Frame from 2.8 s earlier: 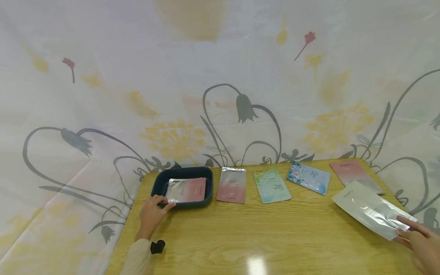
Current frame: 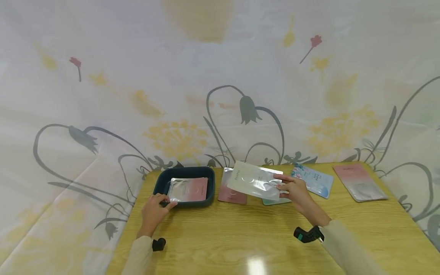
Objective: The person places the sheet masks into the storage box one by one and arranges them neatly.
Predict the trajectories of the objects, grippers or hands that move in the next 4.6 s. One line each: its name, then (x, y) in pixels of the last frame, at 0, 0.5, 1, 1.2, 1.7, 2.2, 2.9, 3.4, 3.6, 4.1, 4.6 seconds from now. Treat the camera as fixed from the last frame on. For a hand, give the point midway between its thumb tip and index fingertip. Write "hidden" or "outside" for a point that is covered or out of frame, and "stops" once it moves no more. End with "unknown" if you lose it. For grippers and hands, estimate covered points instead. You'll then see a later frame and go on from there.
silver-white sheet mask packet: (256, 181) (236, 178) (220, 180) (214, 181) (201, 182) (191, 184) (188, 188) stops
pink and silver sheet mask packet: (230, 192) (230, 192) (230, 192) (230, 192) (230, 192) (230, 192) (230, 192) (230, 192) (230, 192) (230, 192) (225, 180)
right hand: (276, 180) (256, 175) (240, 177) (233, 177) (220, 177) (207, 176) (206, 184) (211, 178) (217, 177) (231, 173) (237, 169)

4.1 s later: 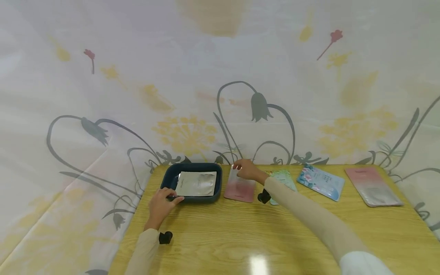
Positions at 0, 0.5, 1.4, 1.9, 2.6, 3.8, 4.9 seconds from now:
pink and silver sheet mask packet: (241, 185) (239, 183) (241, 193) (240, 197) (241, 204) (248, 182) (222, 173)
right hand: (238, 171) (245, 167) (253, 175) (252, 181) (256, 192) (267, 178) (242, 169)

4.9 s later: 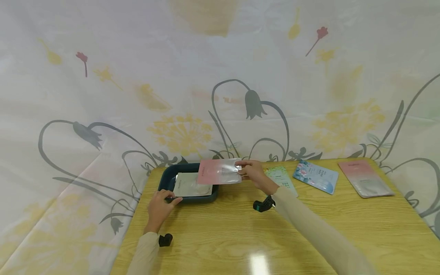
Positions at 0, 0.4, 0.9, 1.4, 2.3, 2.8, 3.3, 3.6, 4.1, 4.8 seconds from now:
pink and silver sheet mask packet: (219, 172) (210, 175) (203, 176) (197, 180) (190, 183) stops
right hand: (239, 167) (229, 170) (221, 171) (214, 172) (213, 178) (213, 178) (228, 179) (237, 179) (252, 179) (273, 181)

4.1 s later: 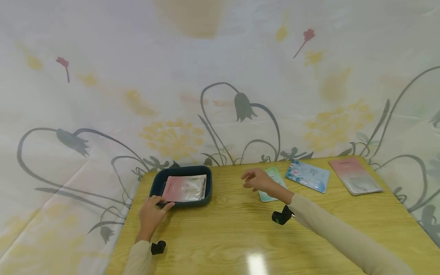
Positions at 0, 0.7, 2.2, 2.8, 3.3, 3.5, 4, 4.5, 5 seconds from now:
green floral sheet mask packet: (273, 181) (273, 181) (269, 184) (268, 184) (273, 180) (273, 180) (266, 178) (255, 178) (243, 176)
right hand: (244, 181) (265, 182) (282, 192) (282, 189) (289, 183) (290, 181) (283, 178) (273, 176) (260, 173)

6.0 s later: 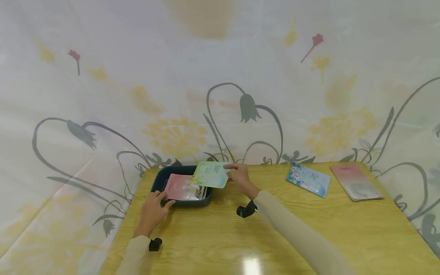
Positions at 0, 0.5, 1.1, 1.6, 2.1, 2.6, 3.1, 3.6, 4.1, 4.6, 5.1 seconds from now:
green floral sheet mask packet: (211, 174) (199, 176) (190, 180) (187, 186) stops
right hand: (228, 169) (216, 169) (205, 174) (203, 185) (202, 186) (202, 186) (208, 178) (220, 180) (234, 182) (252, 182) (272, 181)

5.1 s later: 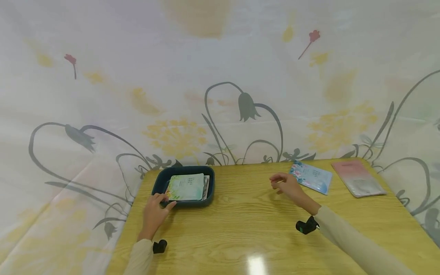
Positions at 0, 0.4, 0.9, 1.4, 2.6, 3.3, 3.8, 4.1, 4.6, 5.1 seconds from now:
blue floral sheet mask packet: (311, 177) (311, 177) (311, 177) (310, 177) (307, 178) (303, 179) (291, 176) (279, 175) (258, 174) (241, 176)
right hand: (273, 180) (289, 177) (310, 175) (326, 179) (322, 181) (320, 179) (307, 174) (295, 173) (274, 171) (258, 174)

